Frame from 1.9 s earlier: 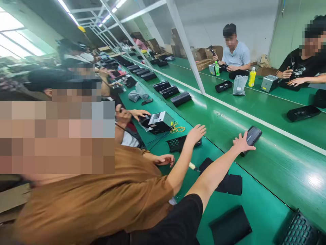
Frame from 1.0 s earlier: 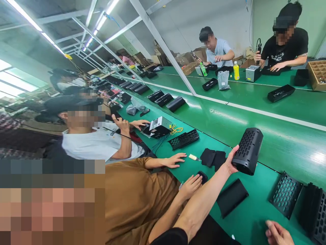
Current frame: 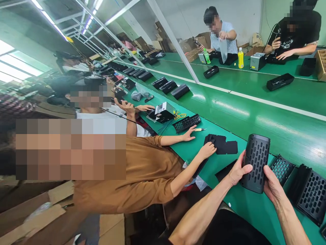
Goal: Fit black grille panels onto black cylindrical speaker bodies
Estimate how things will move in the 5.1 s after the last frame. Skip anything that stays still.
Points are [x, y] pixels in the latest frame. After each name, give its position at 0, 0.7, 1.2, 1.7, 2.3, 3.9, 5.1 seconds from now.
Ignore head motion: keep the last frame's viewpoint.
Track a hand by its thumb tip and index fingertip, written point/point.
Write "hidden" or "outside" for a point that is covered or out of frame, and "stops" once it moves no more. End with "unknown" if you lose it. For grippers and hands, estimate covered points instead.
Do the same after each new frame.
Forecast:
black cylindrical speaker with grille: [255, 163] [252, 159] [257, 152] [257, 149] [257, 145] [279, 142] [279, 142]
left hand: [251, 168]/[250, 148] [248, 165]/[249, 150] [253, 156]/[248, 146] [246, 152]/[250, 146] [243, 151]/[256, 156] [217, 179]/[217, 174] outside
right hand: [263, 166]/[256, 163] [259, 164]/[257, 159] [263, 159]/[264, 152] [257, 166]/[269, 155] [252, 168]/[264, 155] [260, 189]/[264, 191] unknown

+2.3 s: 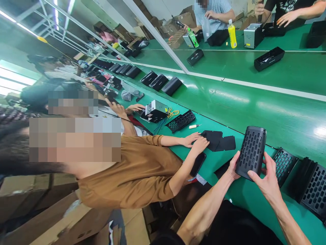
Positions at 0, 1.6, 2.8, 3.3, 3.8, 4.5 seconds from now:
black cylindrical speaker with grille: [252, 153] [279, 149] stops
black cylindrical speaker body: hidden hidden hidden [193, 240] outside [285, 215]
left hand: [240, 151]/[254, 153] [217, 175]/[217, 170] [208, 243]/[204, 237] [201, 234]/[193, 231] outside [227, 205]/[238, 206]
right hand: [250, 170]/[264, 152] [259, 190]/[265, 188] unknown

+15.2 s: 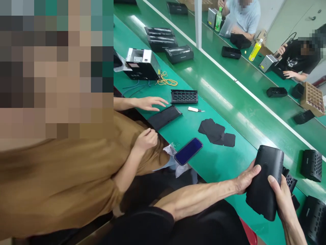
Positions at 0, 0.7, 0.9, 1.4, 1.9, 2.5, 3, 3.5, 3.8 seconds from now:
black cylindrical speaker body: [265, 182] [269, 165] [274, 174] [271, 174] [252, 172] [257, 178] [250, 182] [241, 191] [243, 187]
left hand: [261, 167]/[267, 160] [263, 153]/[255, 144] [261, 153]/[263, 131] [255, 153]/[258, 142] [252, 171]/[251, 146] [251, 170]/[250, 151] [243, 164]/[239, 153] unknown
right hand: [269, 173]/[271, 171] [269, 179]/[287, 177] [279, 193]/[292, 185] [298, 191]/[308, 178] [258, 190]/[266, 168] [266, 196]/[275, 183] [266, 188]/[264, 184] [260, 191]/[253, 195] [259, 195]/[254, 192]

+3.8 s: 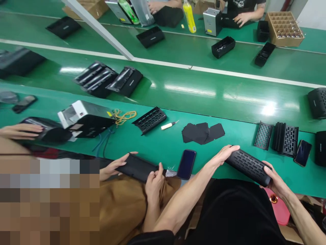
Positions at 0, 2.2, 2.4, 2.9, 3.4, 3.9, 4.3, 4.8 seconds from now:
black cylindrical speaker body: [248, 167] hidden hidden hidden [265, 100] stops
black perforated grille panel: [263, 135] [263, 135] [263, 135] [263, 135] [263, 135] [263, 135] [265, 130] [246, 143]

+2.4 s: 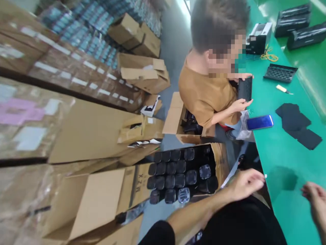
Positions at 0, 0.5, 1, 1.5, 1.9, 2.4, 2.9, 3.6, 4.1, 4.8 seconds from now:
black perforated grille panel: outside outside outside outside outside [314, 179] [312, 185] stops
black fabric-lined grille panel: [245, 89] [245, 89] [245, 89] [245, 89] [245, 89] [245, 89] [245, 89] [271, 147] [263, 154] [245, 161]
left hand: [260, 187]/[262, 185] [198, 177]/[197, 177] [207, 174]/[210, 162] [207, 170]/[209, 162] [206, 170]/[208, 162] [201, 176]/[206, 165] [205, 173]/[207, 163] [247, 153]/[251, 158] [241, 144]/[248, 143] [232, 151]/[254, 154]

